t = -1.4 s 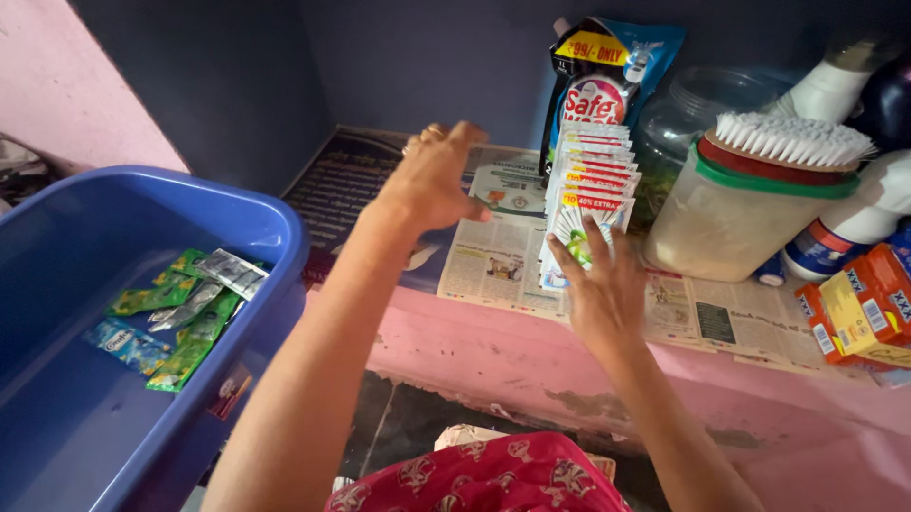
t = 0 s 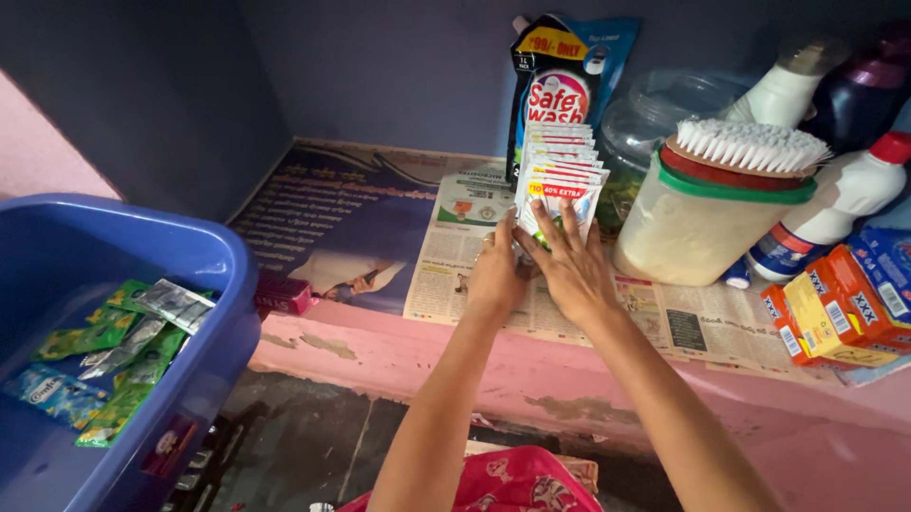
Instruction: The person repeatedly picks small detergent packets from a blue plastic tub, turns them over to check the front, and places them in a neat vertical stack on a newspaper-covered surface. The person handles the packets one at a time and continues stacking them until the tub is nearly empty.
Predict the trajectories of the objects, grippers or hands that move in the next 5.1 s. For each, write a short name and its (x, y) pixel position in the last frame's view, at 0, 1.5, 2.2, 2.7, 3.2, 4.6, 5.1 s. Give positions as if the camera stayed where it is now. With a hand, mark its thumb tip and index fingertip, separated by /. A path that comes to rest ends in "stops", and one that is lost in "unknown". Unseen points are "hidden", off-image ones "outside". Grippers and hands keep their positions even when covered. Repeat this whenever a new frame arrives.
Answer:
left hand: (531, 268)/(509, 206) (491, 272)/(472, 178) (43, 501)/(88, 368) outside outside/(150, 494) outside outside
right hand: (554, 261)/(514, 227) (524, 297)/(530, 241) (317, 350)/(281, 291) (152, 485)/(119, 424) (156, 498)/(138, 429) (189, 414)/(190, 408) (210, 404)/(215, 401)

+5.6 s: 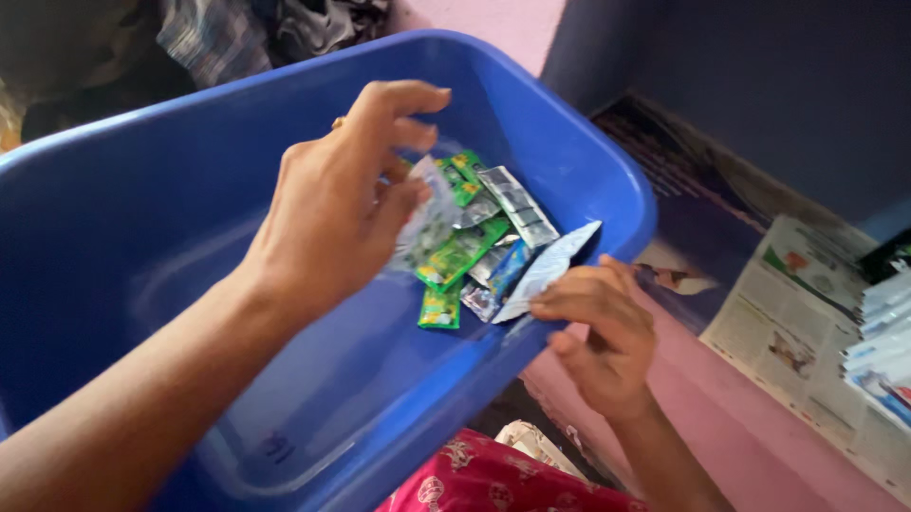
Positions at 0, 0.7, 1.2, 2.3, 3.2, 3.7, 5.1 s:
white Ariel detergent packet: (424, 210) (770, 219) outside outside outside outside outside
left hand: (413, 187)/(424, 95) (758, 76)/(789, 77) outside outside outside outside outside
right hand: (552, 337)/(542, 312) (735, 364)/(703, 282) outside outside outside outside outside

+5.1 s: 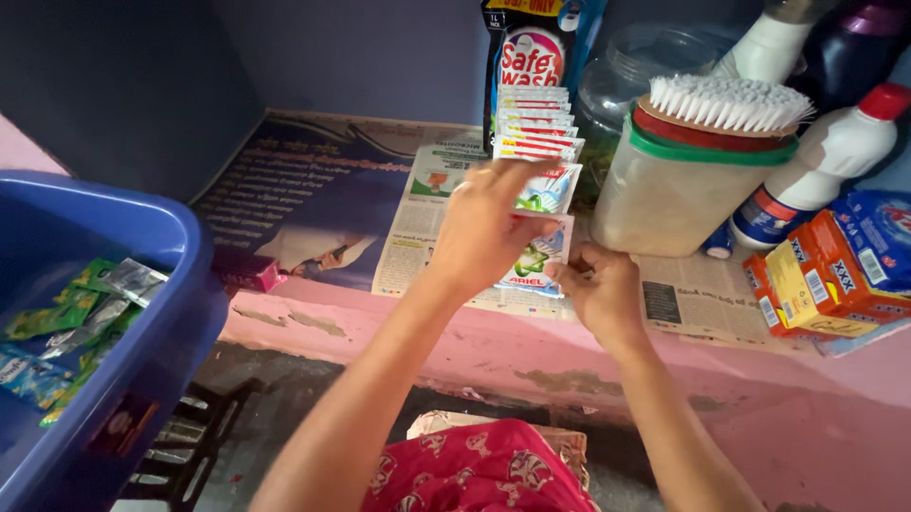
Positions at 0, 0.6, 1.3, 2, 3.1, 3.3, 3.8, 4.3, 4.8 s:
white Ariel detergent packet: (535, 256) (528, 220) stops
left hand: (548, 226)/(551, 167) (506, 270)/(481, 200) (499, 250)/(510, 188) (515, 272)/(504, 192) (516, 271)/(505, 200) (513, 271)/(502, 200) (462, 249)/(472, 172) (186, 183)/(146, 49) (111, 354)/(118, 312)
right hand: (550, 268)/(561, 267) (554, 233)/(567, 217) (545, 260)/(551, 195) (540, 267)/(566, 196) (533, 267)/(578, 201) (530, 267)/(576, 203) (495, 266)/(543, 205) (313, 282)/(319, 196) (163, 386)/(116, 293)

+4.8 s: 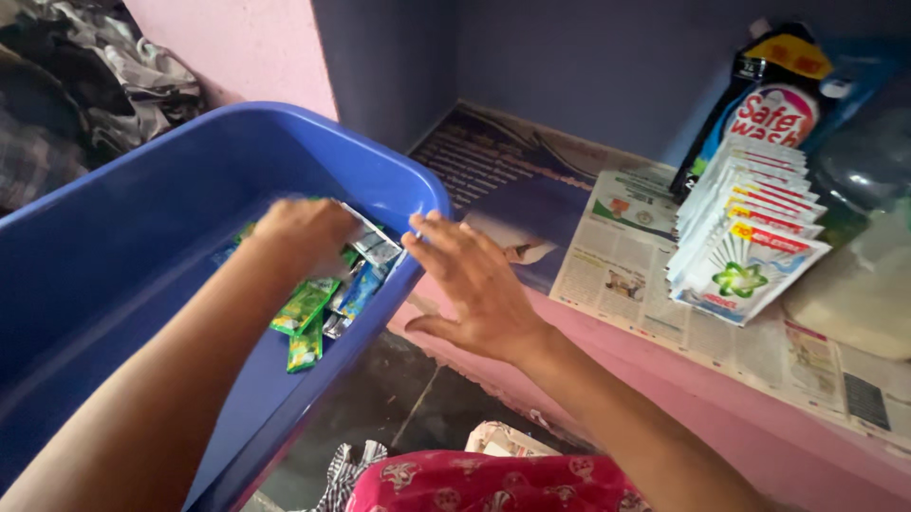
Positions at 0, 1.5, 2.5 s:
white Ariel detergent packet: hidden (350, 292) (557, 284)
left hand: (339, 281)/(347, 244) (386, 292)/(383, 273) (578, 267)/(595, 246)
right hand: (406, 332)/(410, 238) (394, 327)/(409, 222) (562, 317)/(567, 276)

